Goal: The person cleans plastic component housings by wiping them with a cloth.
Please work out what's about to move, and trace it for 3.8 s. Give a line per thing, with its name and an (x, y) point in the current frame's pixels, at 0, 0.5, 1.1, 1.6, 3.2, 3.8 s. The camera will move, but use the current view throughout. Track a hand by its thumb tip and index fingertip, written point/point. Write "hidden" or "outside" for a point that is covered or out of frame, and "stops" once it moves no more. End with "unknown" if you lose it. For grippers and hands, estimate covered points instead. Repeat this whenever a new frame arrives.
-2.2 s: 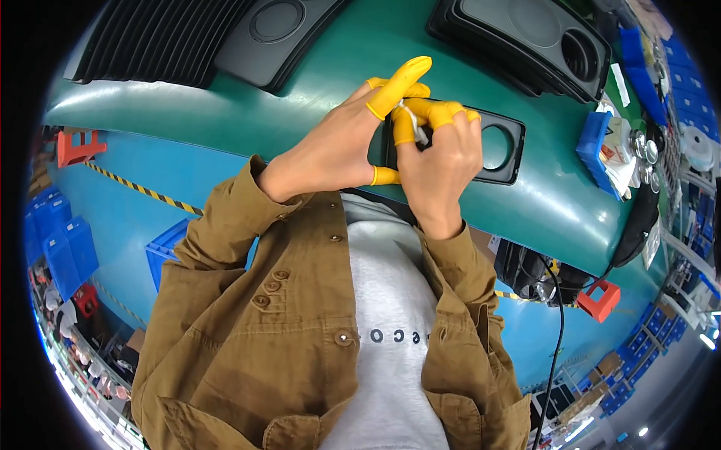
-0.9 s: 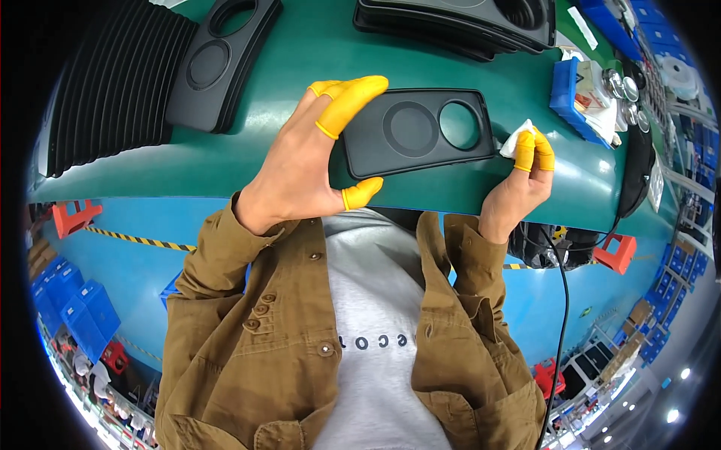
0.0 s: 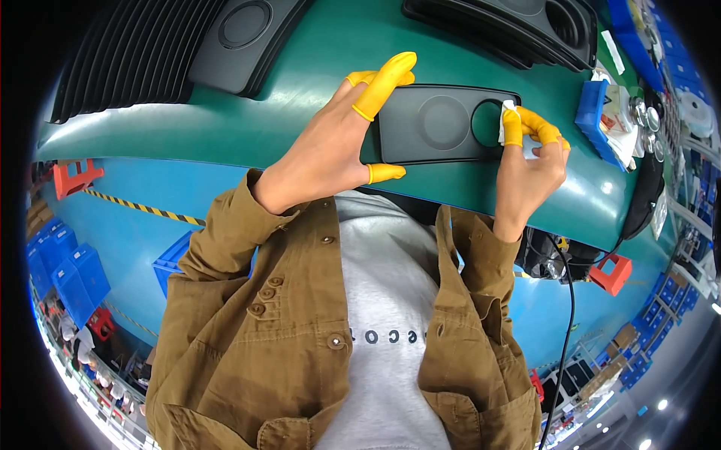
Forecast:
small white cloth: (507, 115) (400, 112) (565, 171) (467, 114) (410, 94) (369, 123)
black plastic housing with round hole: (447, 124) (450, 123) (436, 112) (426, 113) (433, 115) (435, 113)
left hand: (394, 170)/(413, 57) (396, 166)/(410, 52) (373, 90)/(385, 71) (375, 162)/(380, 52) (381, 168)/(372, 40) (381, 162)/(358, 37)
right hand: (505, 119)/(517, 115) (398, 123)/(412, 115) (571, 167)/(576, 153) (461, 124)/(477, 112) (429, 104)/(438, 87) (380, 136)/(386, 122)

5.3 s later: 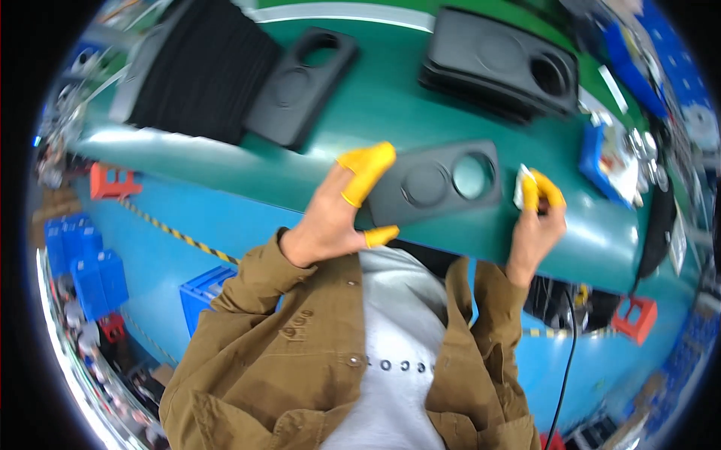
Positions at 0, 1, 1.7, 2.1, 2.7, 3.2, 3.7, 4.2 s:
small white cloth: (522, 186) (520, 191) (522, 192) (516, 192) (486, 189) (493, 185) stops
black plastic housing with round hole: (433, 183) (307, 76) (307, 76) (307, 76) (305, 76) (306, 76) (299, 76) (299, 76)
tall stack of black housings: (197, 73) (197, 73) (196, 67) (192, 57) (182, 62) stops
left hand: (387, 226)/(393, 154) (250, 152)/(190, 145) (243, 116)/(191, 105) (233, 108)/(188, 98) (318, 130)/(259, 68) (325, 127)/(257, 66) (314, 121)/(255, 75) (313, 128)/(256, 74)
right hand: (525, 182)/(531, 177) (524, 184)/(527, 179) (527, 186)/(530, 180) (523, 187)/(528, 182) (491, 199)/(491, 187) (494, 195)/(506, 182) (492, 199)/(501, 189) (492, 202)/(501, 193)

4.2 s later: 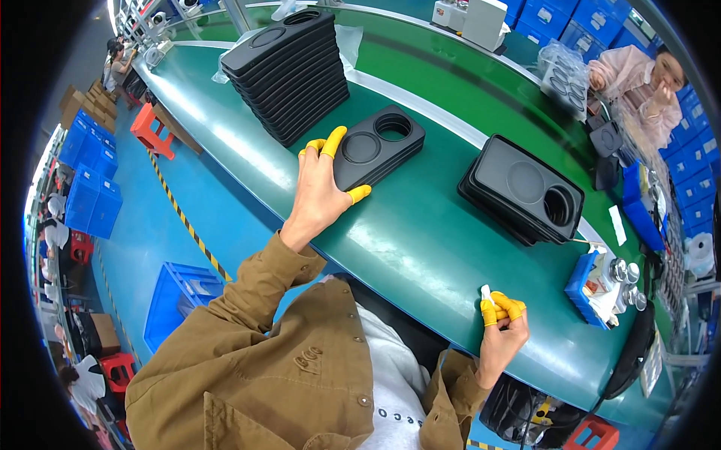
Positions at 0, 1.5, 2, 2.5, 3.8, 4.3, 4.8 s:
small white cloth: (487, 294) (508, 298) (621, 246) hidden (480, 288) (434, 255) (429, 276)
black plastic housing with round hole: (370, 144) (364, 126) stops
black plastic housing with round hole: (528, 184) (538, 182) (468, 294) (461, 286) stops
short stack of black housings: (375, 153) (365, 138) stops
left hand: (363, 192)/(341, 126) (506, 208)/(549, 142) (435, 316)/(484, 273) (422, 306)/(467, 259) (413, 310)/(454, 224) (413, 309)/(447, 218) (411, 308)/(444, 222)
right hand: (484, 304)/(494, 298) (504, 302)/(509, 298) (627, 240)/(632, 245) (626, 248)/(630, 257) (476, 298)/(486, 294) (435, 270)/(447, 265) (429, 291)/(440, 283)

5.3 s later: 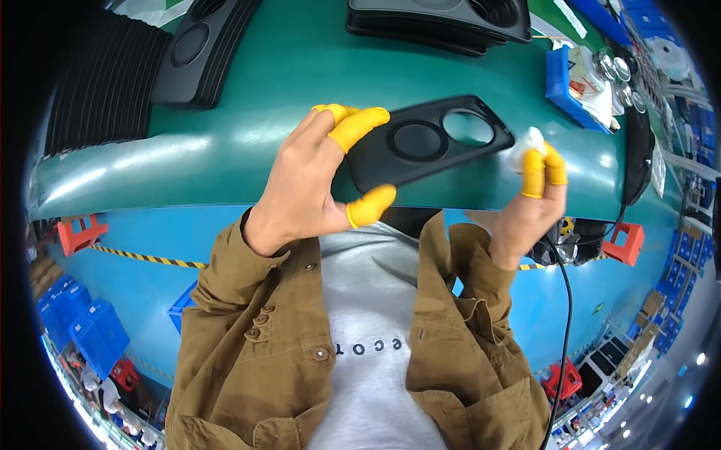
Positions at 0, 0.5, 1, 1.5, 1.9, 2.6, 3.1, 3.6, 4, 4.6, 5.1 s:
small white cloth: (526, 147) (471, 116) (438, 126) (384, 105) (383, 96) (370, 99) (334, 143) (412, 132) (405, 137) (441, 131) (483, 98)
black plastic housing with round hole: (426, 141) (393, 114) (394, 120) (394, 121) (391, 119) (393, 120) stops
left hand: (377, 167)/(390, 100) (359, 173)/(348, 78) (358, 178)/(350, 82) (360, 179)/(350, 80) (359, 179)/(346, 76) (367, 184)/(321, 62) (363, 179)/(324, 66) (361, 180)/(327, 66) (359, 181)/(327, 67) (355, 182)/(332, 71) (352, 181)/(334, 79)
right hand: (526, 153)/(534, 143) (467, 129)/(477, 117) (442, 135)/(452, 125) (394, 118)/(402, 102) (401, 96)/(411, 93) (381, 115)/(389, 104) (352, 151)/(355, 139) (417, 141)/(429, 133) (410, 147)/(423, 138) (442, 142)/(455, 136) (486, 110)/(494, 102)

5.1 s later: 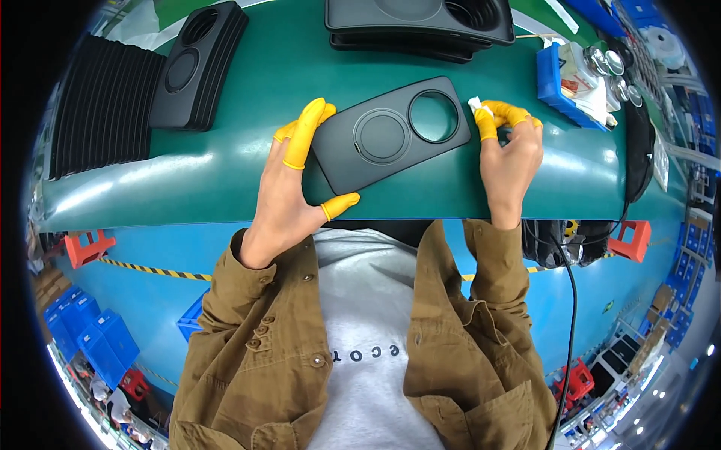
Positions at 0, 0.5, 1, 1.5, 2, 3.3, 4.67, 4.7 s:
small white cloth: (477, 105) (471, 93) (486, 101) (502, 112) (504, 110) (507, 116) (466, 133) (447, 140)
black plastic housing with round hole: (388, 135) (394, 149) (393, 155) (183, 61) (177, 70) stops
black plastic housing with round hole: (417, 11) (417, 11) (417, 11) (417, 11) (417, 11) (406, 155) (400, 147) (401, 147)
left hand: (348, 195)/(323, 97) (351, 205)/(335, 111) (359, 204)/(316, 97) (204, 108)/(114, 104) (205, 105)/(149, 86) (368, 207)/(372, 119) (368, 206)/(332, 82) (367, 206)/(332, 82)
right hand: (480, 117)/(487, 108) (475, 107)/(480, 98) (486, 102)/(491, 95) (504, 107)/(507, 102) (506, 106)/(507, 101) (508, 114)/(511, 101) (456, 148)/(468, 139) (448, 154)/(460, 145)

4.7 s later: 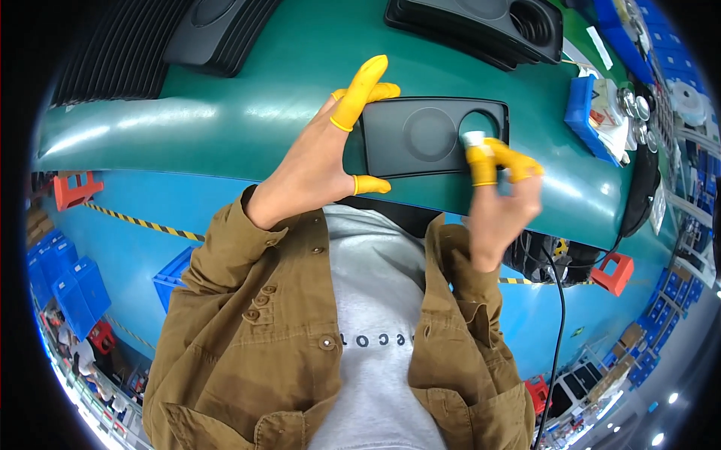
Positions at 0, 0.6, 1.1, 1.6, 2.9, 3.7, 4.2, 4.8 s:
small white cloth: (474, 139) (468, 112) (465, 106) (538, 164) (532, 151) (481, 140) (449, 112) (392, 121)
black plastic housing with round hole: (434, 136) (432, 136) (432, 136) (434, 137) (431, 108) (428, 134) stops
left hand: (383, 187)/(383, 56) (383, 190)/(386, 64) (380, 184)/(397, 75) (379, 185)/(398, 78) (408, 168)/(406, 83) (374, 186)/(377, 70) (371, 185)/(383, 78) (378, 188)/(376, 69)
right hand: (472, 153)/(486, 147) (468, 123)/(482, 122) (469, 118)/(482, 118) (543, 159)/(546, 151) (545, 145)/(541, 135) (476, 149)/(488, 142) (443, 125)/(455, 119) (396, 137)/(405, 121)

